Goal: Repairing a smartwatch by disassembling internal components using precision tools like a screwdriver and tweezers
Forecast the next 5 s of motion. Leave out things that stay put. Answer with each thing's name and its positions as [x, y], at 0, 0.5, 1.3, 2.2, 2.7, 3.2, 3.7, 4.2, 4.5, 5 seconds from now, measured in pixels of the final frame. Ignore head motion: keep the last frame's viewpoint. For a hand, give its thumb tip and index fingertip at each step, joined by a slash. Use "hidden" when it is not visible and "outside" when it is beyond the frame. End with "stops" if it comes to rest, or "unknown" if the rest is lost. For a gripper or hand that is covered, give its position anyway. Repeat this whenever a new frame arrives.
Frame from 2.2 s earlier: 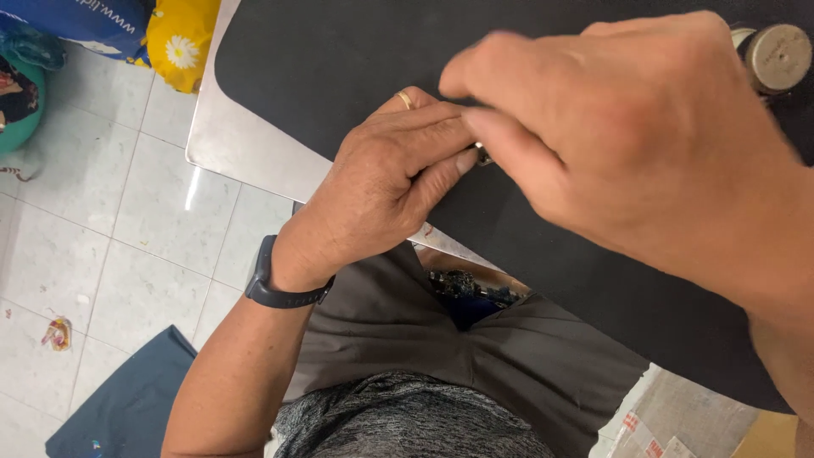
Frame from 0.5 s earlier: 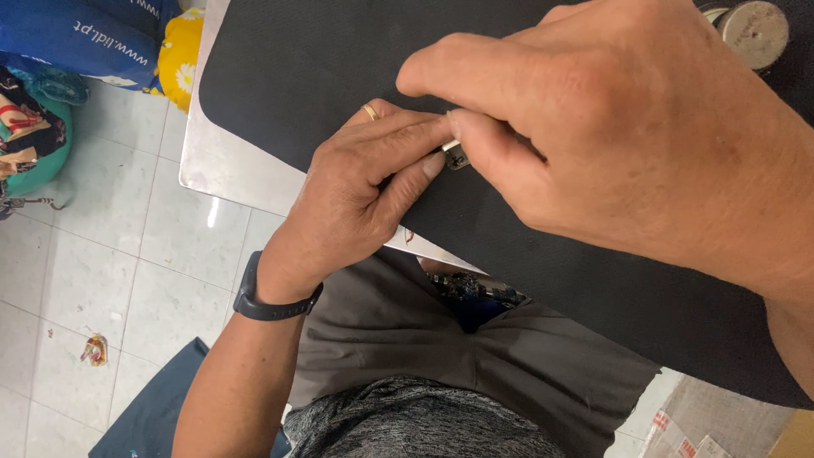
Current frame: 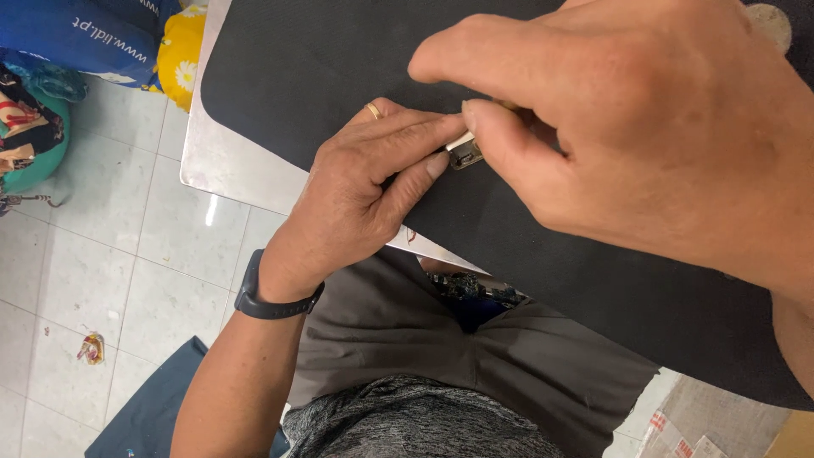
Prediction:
gold smartwatch case: [463, 151] [480, 143] hidden hidden [485, 125] [485, 125] [496, 140] [508, 149] stops
gold precision screwdriver with purple cap: hidden hidden outside outside outside [757, 116] [655, 136] [596, 152] [552, 145] [581, 147]
left hand: [444, 159]/[468, 122] [448, 149]/[471, 116] [731, 66]/[768, 29] [754, 42]/[771, 28] outside [475, 144]/[452, 104] [486, 160]/[468, 119] [482, 158]/[490, 130] stops

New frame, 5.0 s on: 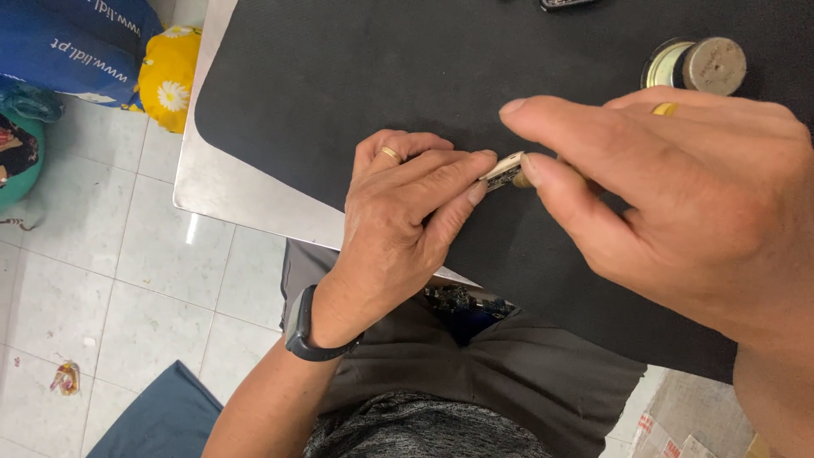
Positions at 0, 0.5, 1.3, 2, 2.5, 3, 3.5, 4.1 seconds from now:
gold smartwatch case: [502, 173] [498, 175] [493, 176] [487, 183] [483, 188] stops
gold precision screwdriver with purple cap: [579, 176] [571, 172] [551, 161] hidden hidden hidden hidden hidden
right hand: [545, 119]/[526, 118] [539, 119]/[518, 118] [531, 130]/[492, 99] [518, 131]/[510, 173] [504, 137]/[553, 179] [502, 137]/[549, 170] [527, 151]/[511, 185] [515, 153]/[487, 183]

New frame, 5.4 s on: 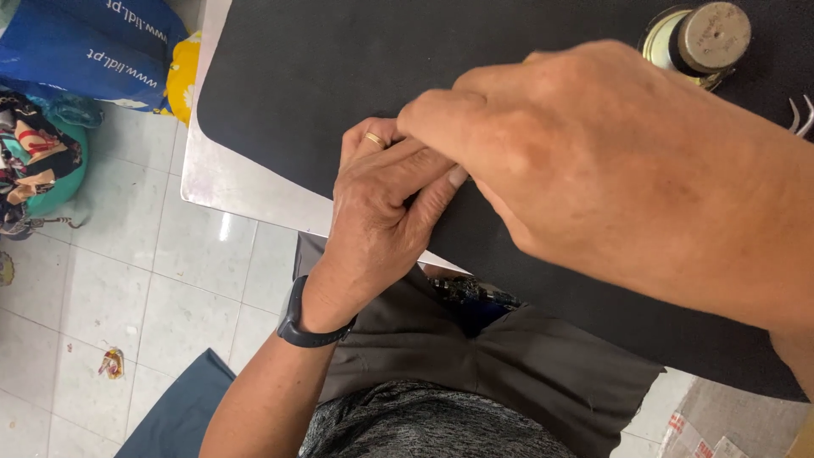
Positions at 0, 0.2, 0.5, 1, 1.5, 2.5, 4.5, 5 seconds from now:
left hand: [462, 166]/[484, 158] [460, 166]/[475, 165] [463, 168]/[482, 151] [463, 168]/[481, 139] [464, 167]/[480, 141] [466, 169]/[484, 141] [467, 172]/[480, 153] [465, 171]/[479, 151]
right hand: [527, 140]/[442, 147] [546, 101]/[541, 171] [532, 111]/[546, 164] [488, 123]/[530, 150] [478, 122]/[518, 141] [490, 107]/[497, 109] [722, 92]/[769, 106] [706, 108]/[753, 121]

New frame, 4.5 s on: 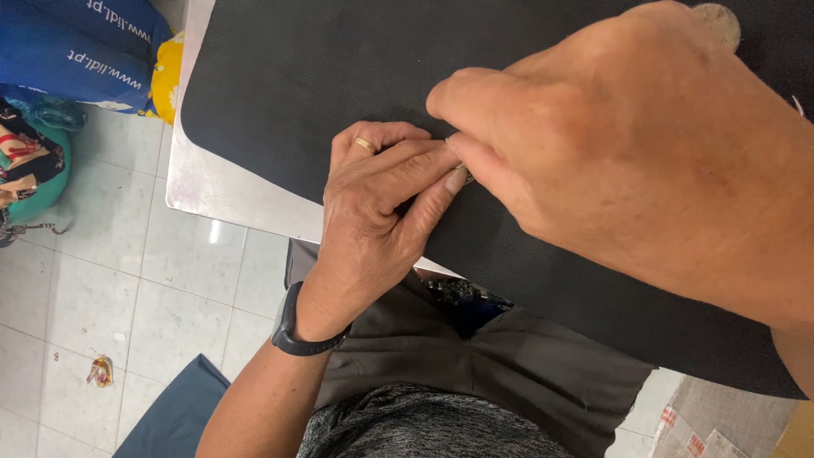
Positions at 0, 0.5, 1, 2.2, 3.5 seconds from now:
right hand: [709, 91]/[755, 104] [694, 106]/[740, 120] unknown

